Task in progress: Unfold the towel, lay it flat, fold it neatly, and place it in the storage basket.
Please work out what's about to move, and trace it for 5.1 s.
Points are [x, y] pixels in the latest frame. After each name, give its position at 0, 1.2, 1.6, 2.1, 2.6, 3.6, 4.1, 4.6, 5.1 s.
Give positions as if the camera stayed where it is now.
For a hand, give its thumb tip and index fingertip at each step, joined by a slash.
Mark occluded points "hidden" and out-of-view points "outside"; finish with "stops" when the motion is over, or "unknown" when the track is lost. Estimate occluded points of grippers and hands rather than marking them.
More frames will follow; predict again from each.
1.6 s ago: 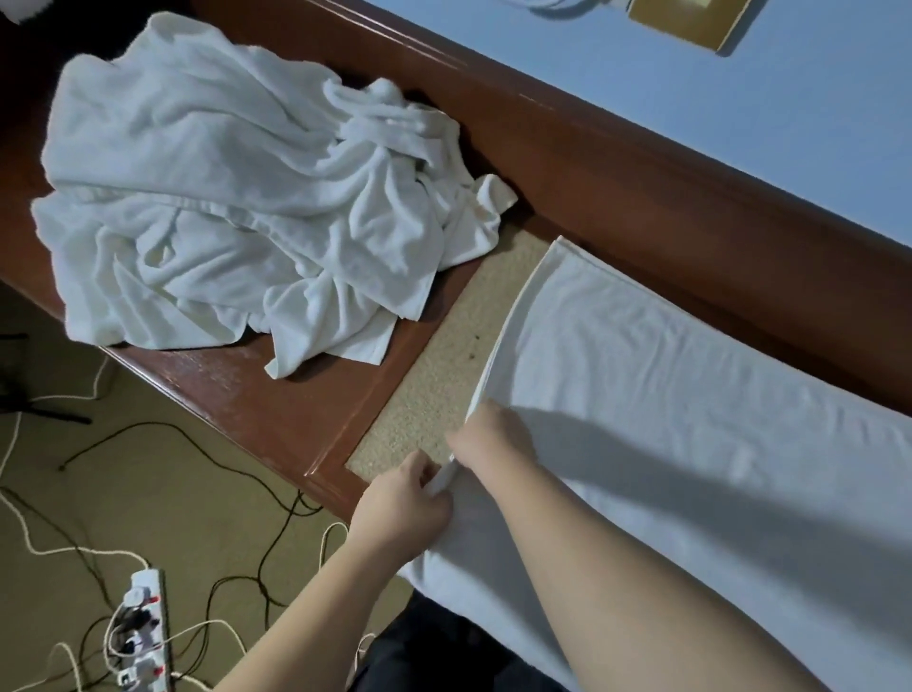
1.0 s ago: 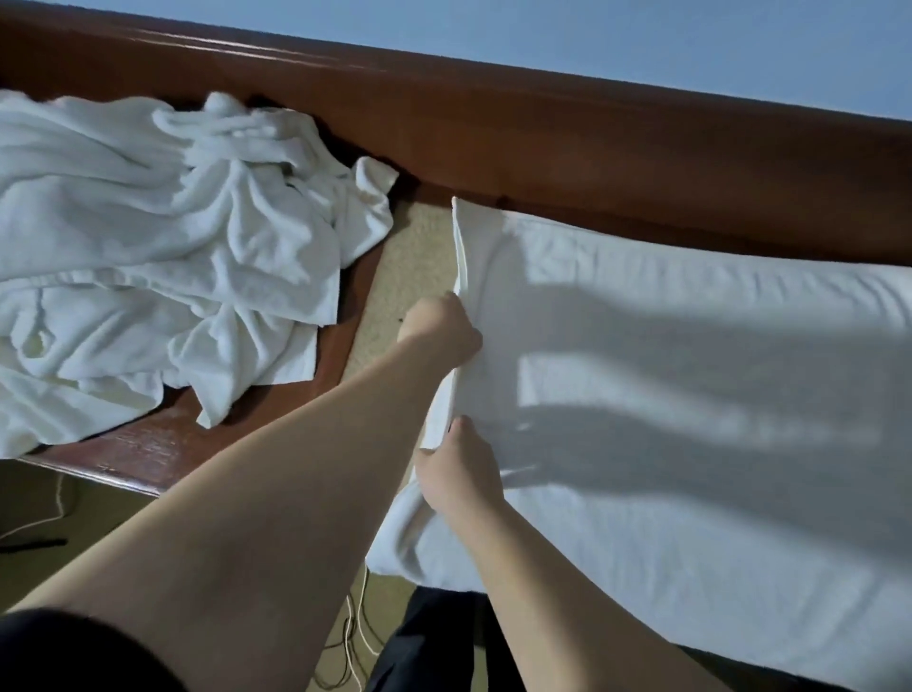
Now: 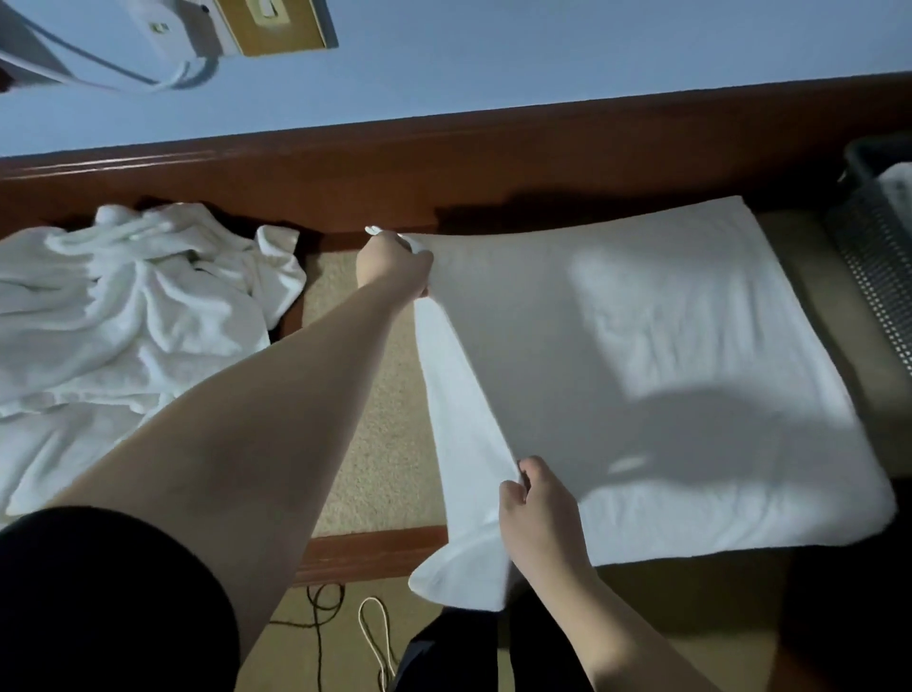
white hotel towel with gold lettering: [627, 392] [680, 396] [677, 393] [675, 401] [671, 401] [668, 391] [676, 396] [693, 403] [713, 413]
left hand: [413, 257]/[416, 263] [599, 233]/[593, 242] [611, 248]/[607, 258] [624, 239]/[618, 246] [611, 267]/[637, 288] [615, 231]/[616, 245] [626, 218]/[634, 203] [803, 363]/[872, 354] [790, 368]/[815, 351]
right hand: [517, 482]/[515, 491] [673, 544]/[664, 533] [689, 564]/[711, 577] [711, 565]/[733, 574] [700, 545]/[697, 548] [723, 560]/[722, 567] [740, 567]/[747, 568] [865, 507]/outside [869, 510]/[902, 517]

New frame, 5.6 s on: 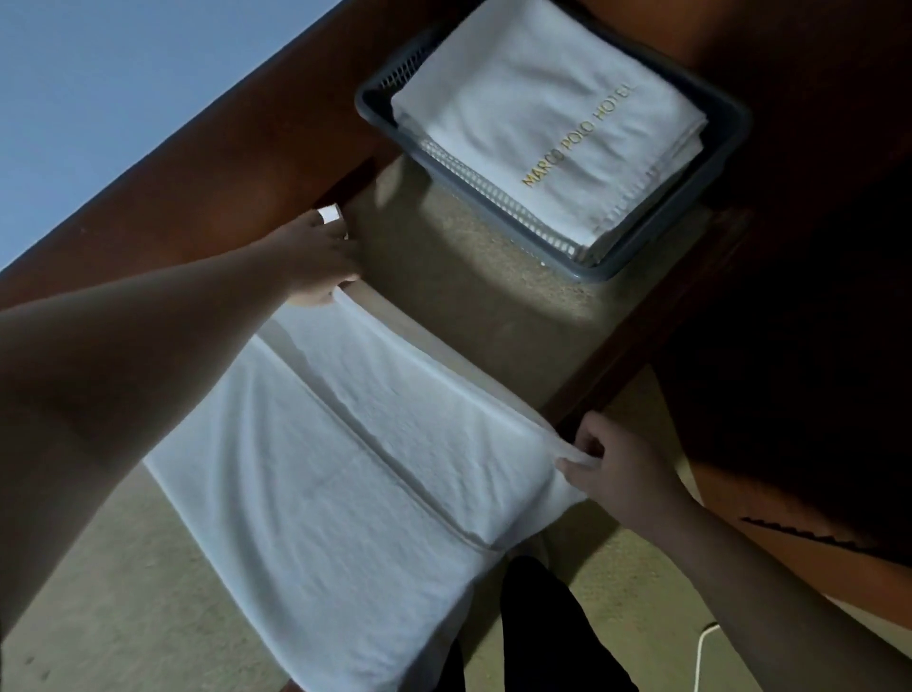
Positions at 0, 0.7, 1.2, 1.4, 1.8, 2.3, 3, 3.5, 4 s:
white hotel towel with gold lettering: [373, 457] [266, 523] [280, 523] [275, 526] [283, 520] [287, 512] [258, 508] [273, 504] [279, 496]
left hand: [325, 289]/[336, 279] [163, 362]/[159, 334] [177, 386]/[182, 371] [157, 373]/[146, 372] unknown
right hand: [558, 464]/[583, 460] outside/[363, 687] [328, 671]/[325, 665] outside outside outside [370, 625]/[364, 576] [291, 526]/[288, 464] [225, 414]/[225, 355]

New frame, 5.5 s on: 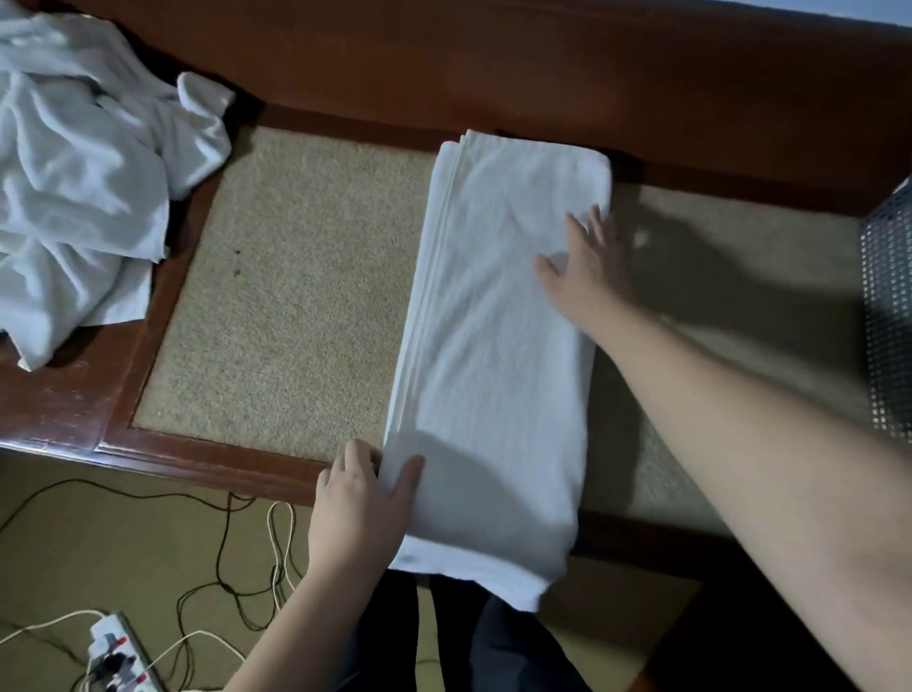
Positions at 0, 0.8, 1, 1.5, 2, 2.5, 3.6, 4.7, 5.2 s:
white hotel towel with gold lettering: [496, 357] [492, 392] [487, 430] [485, 477] [502, 523] [509, 359] [510, 267] [513, 264] [513, 247]
left hand: [415, 456]/[379, 469] [424, 561]/[404, 543] [422, 591]/[409, 572] [386, 678]/[386, 658] [347, 648]/[354, 614] [362, 449]/[390, 384] [476, 120]/[455, 132] [510, 173]/[499, 128] [507, 283]/[485, 235]
right hand: [539, 255]/[573, 216] [544, 564]/[539, 565] [546, 596]/[538, 602] [551, 675]/[537, 677] outside/[585, 682] [670, 472]/[636, 409] [599, 151]/[596, 170] [526, 195]/[549, 153] [524, 295]/[541, 251]

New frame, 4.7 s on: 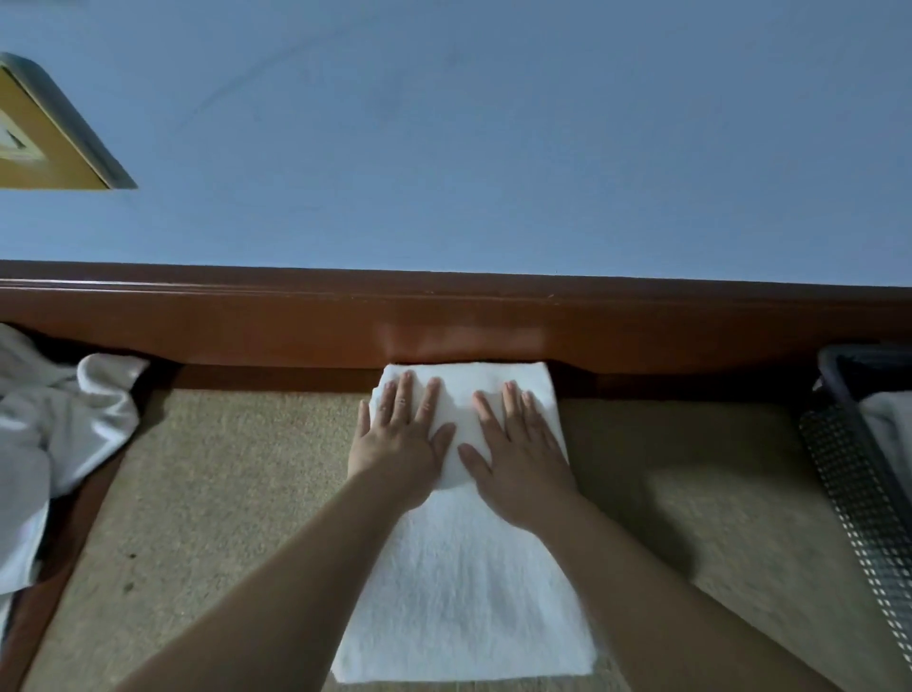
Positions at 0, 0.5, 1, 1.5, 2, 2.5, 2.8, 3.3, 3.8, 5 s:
white hotel towel with gold lettering: [466, 521] [465, 511] [473, 529] [470, 540] [480, 589] hidden outside [547, 680] outside outside
left hand: [447, 419]/[429, 372] [462, 562]/[430, 498] [471, 585]/[430, 509] [390, 689]/[392, 586] [368, 690]/[383, 633] outside [452, 597]/[457, 584] [447, 477]/[412, 456] [432, 618]/[418, 656] outside
right hand: [468, 441]/[483, 390] [484, 569]/[494, 506] [492, 593]/[499, 528] [561, 686]/[539, 595] [579, 689]/[568, 644] outside [709, 605]/[677, 548] [588, 498]/[600, 473] [628, 589]/[623, 613] outside

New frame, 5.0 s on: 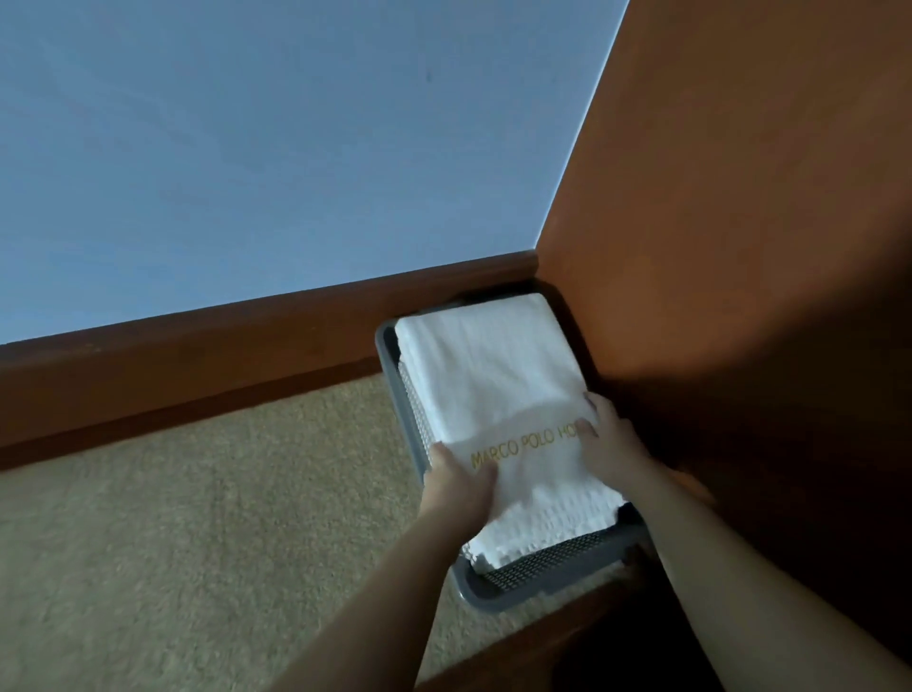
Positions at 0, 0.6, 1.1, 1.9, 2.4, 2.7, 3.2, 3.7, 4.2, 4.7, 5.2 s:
white hotel towel with gold lettering: [506, 421] [515, 419] outside stops
white hotel towel with gold lettering: outside outside outside outside outside outside outside outside hidden outside [30, 388]
left hand: [488, 456]/[457, 452] [476, 487]/[440, 456] outside unknown
right hand: [577, 419]/[586, 398] [540, 435]/[554, 392] [6, 563]/[2, 445] outside outside outside unknown

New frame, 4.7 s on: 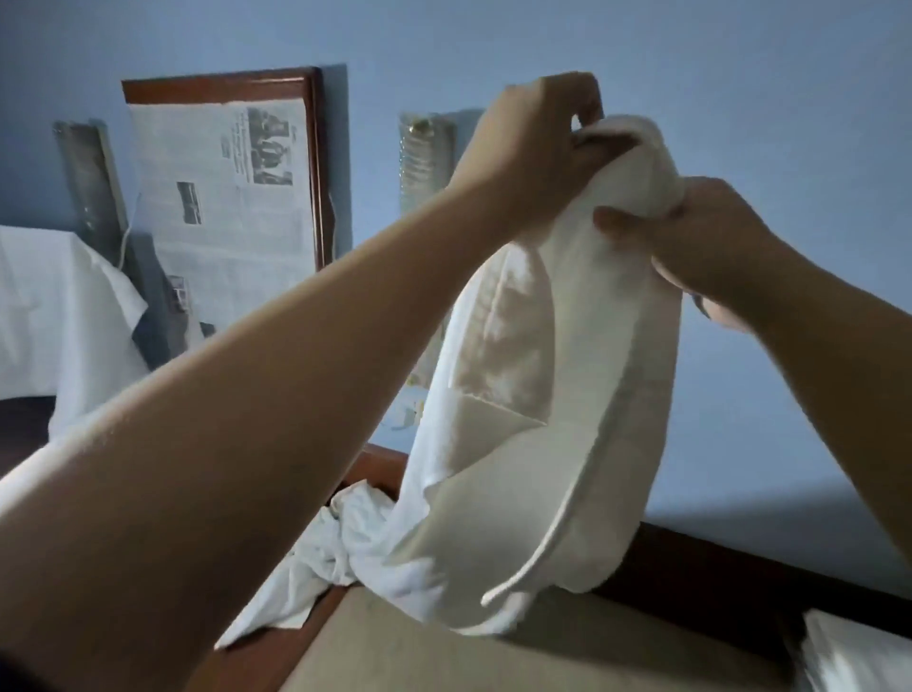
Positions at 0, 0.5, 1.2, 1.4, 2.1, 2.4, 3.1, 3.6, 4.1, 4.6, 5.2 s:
white hotel towel with gold lettering: [549, 407] [687, 548] outside outside outside outside outside outside outside outside outside
left hand: [615, 136]/[588, 141] [574, 566]/[561, 538] outside/[911, 437] [899, 421]/[900, 429] outside [517, 585]/[507, 604] outside [672, 649]/[708, 659] outside [703, 678]/outside [511, 591]/[510, 611]
right hand: [589, 220]/[598, 204] [793, 283]/[778, 287] outside outside outside outside outside outside/[818, 605] outside outside/[730, 665] [848, 676]/outside

